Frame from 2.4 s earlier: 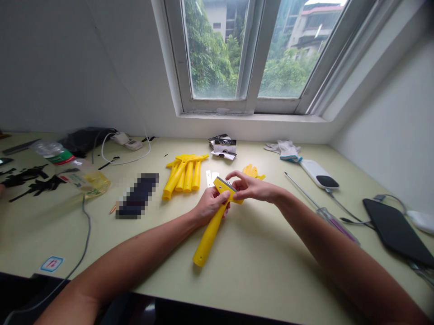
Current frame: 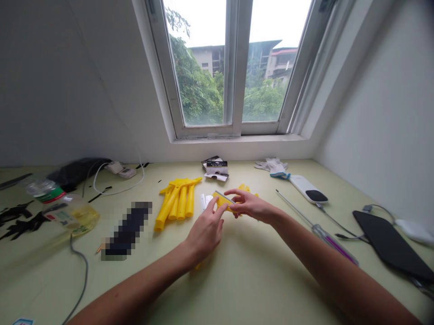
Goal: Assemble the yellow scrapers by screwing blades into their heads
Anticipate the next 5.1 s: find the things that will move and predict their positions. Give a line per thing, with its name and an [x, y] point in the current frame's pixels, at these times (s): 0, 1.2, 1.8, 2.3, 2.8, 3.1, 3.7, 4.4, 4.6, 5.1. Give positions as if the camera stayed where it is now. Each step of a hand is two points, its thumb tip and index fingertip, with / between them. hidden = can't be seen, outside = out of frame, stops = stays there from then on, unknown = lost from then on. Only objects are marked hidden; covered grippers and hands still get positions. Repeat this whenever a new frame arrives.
yellow scraper with blade: [217, 221] [220, 214] [222, 212] [203, 231] [201, 232] [207, 240] stops
left hand: [221, 220]/[232, 204] [216, 219]/[229, 210] [215, 218]/[230, 210] [217, 210]/[213, 201] [213, 214]/[211, 204] [219, 224]/[218, 212] [221, 227]/[219, 214] stops
right hand: [229, 207]/[224, 196] [227, 201]/[227, 203] [229, 201]/[229, 204] [263, 216]/[258, 214] [257, 214]/[256, 217] [231, 209]/[230, 212] [223, 210]/[225, 211] [225, 211]/[227, 206] [226, 212]/[226, 206] [224, 212]/[226, 213]

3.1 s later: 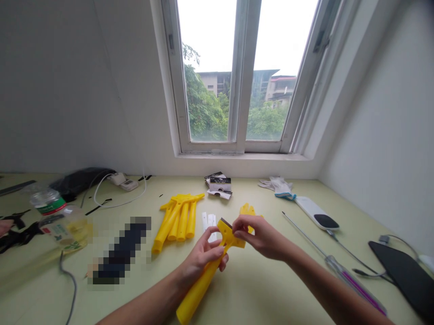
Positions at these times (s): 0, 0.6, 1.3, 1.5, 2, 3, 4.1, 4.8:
screwdriver with clear purple handle: [329, 259] [329, 259] [329, 259] [329, 259] [329, 259] [329, 259] [295, 243] [297, 244]
right hand: [237, 232]/[236, 236] [228, 233]/[229, 234] [230, 234]/[232, 229] [231, 235]/[231, 229] [229, 235]/[231, 237] [292, 230]/[296, 228] [255, 240]/[242, 241] [257, 242]/[242, 239]

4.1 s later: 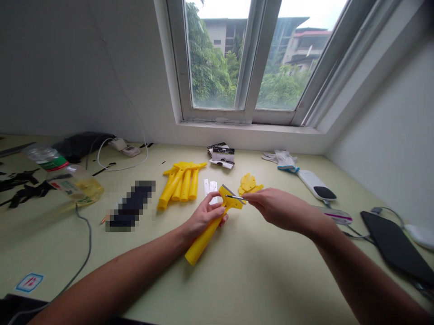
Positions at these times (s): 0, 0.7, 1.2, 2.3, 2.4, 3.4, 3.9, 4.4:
yellow scraper with blade: [211, 227] [211, 228] [211, 227] [206, 239] [208, 239] [200, 221] [198, 218] [201, 223]
screwdriver with clear purple handle: [295, 208] [296, 209] [299, 214] [277, 239] [276, 240] [279, 179] [276, 178] [273, 178]
small metal screw: [227, 196] [227, 196] [226, 195] [230, 206] [233, 208] [211, 184] [207, 184] [211, 187]
left hand: [226, 208]/[223, 197] [226, 208]/[223, 198] [227, 208]/[223, 198] [228, 217]/[227, 205] [229, 218]/[228, 206] [214, 198]/[209, 188] [211, 195]/[206, 185] [214, 198]/[209, 188]
right hand: [255, 204]/[242, 204] [256, 205]/[242, 203] [257, 206]/[245, 205] [245, 209]/[243, 206] [256, 215]/[254, 202] [311, 178]/[310, 165] unknown

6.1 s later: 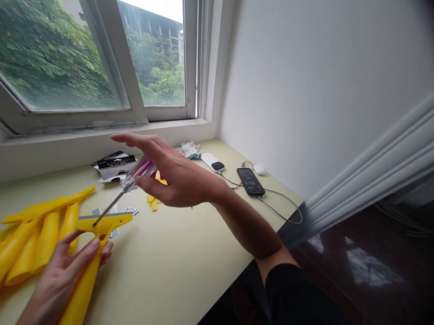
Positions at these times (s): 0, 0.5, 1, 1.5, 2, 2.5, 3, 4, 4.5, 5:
yellow scraper with blade: hidden [79, 287] [75, 291] [77, 293] [75, 289] [74, 288] [76, 291] [69, 306] [73, 302] [75, 306]
screwdriver with clear purple handle: [128, 185] [122, 185] [123, 186] [126, 181] [179, 150] [183, 185] [177, 187] [164, 204] [131, 210] [127, 216]
small metal screw: hidden [90, 227] [85, 228] [91, 226] [79, 233] [79, 230] [81, 230] [86, 235] [89, 233] [94, 234]
right hand: [129, 179]/[116, 147] [137, 176]/[129, 146] [137, 183]/[132, 157] [139, 173]/[142, 150] [164, 157]/[166, 152] [183, 194]/[183, 192] [177, 195]/[181, 195] [127, 228]/[135, 224] [129, 185]/[164, 199] [128, 171]/[170, 190]

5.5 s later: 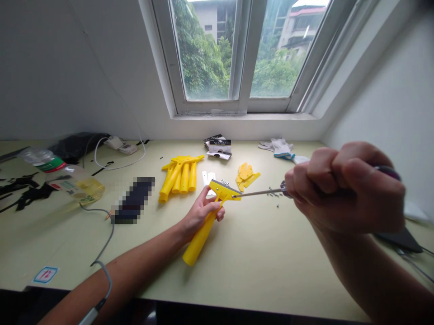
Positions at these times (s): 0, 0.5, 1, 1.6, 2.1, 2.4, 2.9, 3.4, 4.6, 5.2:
yellow scraper with blade: [205, 224] [205, 226] [205, 225] [205, 224] [206, 225] [206, 226] [206, 226] [200, 215] [200, 210] [198, 211]
screwdriver with clear purple handle: [298, 188] [298, 194] [297, 189] [305, 183] [295, 190] [296, 190] [294, 187] [258, 165] [254, 162] [252, 162]
small metal screw: [217, 188] [218, 189] [218, 189] [217, 188] [218, 189] [218, 189] [219, 190] [204, 182] hidden hidden
small metal screw: [234, 197] [235, 200] [235, 199] [232, 195] [234, 198] [234, 198] [235, 198] [218, 186] [210, 179] [209, 181]
left hand: [224, 203]/[222, 188] [223, 205]/[222, 188] [223, 205]/[222, 190] [222, 204]/[221, 189] [223, 204]/[222, 188] [222, 204]/[222, 189] [224, 205]/[223, 190] [213, 194]/[206, 183] [206, 189]/[198, 180] [207, 189]/[198, 180]
right hand: [343, 157]/[355, 188] [359, 171]/[369, 203] [349, 157]/[375, 191] [361, 148]/[370, 182] [338, 154]/[371, 191] [339, 153]/[369, 191] [354, 143]/[347, 182] [279, 161]/[269, 137] [272, 161]/[270, 139] [269, 159]/[269, 135]

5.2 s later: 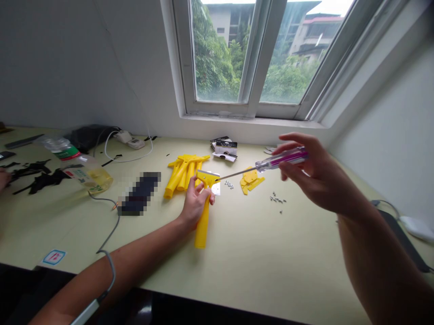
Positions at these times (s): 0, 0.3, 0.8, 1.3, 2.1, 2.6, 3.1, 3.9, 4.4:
yellow scraper with blade: [203, 209] [203, 210] [204, 210] [203, 208] [207, 213] [208, 209] [204, 213] [186, 183] [196, 187]
screwdriver with clear purple handle: [263, 165] [264, 165] [266, 173] [258, 163] [310, 209] [312, 210] stops
black and white cardboard sleeve: [227, 144] [227, 144] [227, 144] [227, 144] [227, 144] [227, 144] [227, 145] [222, 214] [216, 224]
left hand: [213, 188]/[205, 179] [213, 189]/[204, 179] [212, 189]/[204, 178] [211, 188]/[203, 177] [216, 189]/[214, 183] [218, 190]/[206, 184] [205, 178]/[206, 183] [172, 157]/[172, 162] [184, 166]/[176, 157]
right hand: [279, 164]/[281, 140] [281, 161]/[282, 141] [284, 158]/[283, 142] [276, 164]/[273, 149] [317, 221]/[324, 218] [235, 154]/[236, 150] [230, 146]/[232, 144] [239, 201]/[238, 206] [231, 207]/[232, 214]

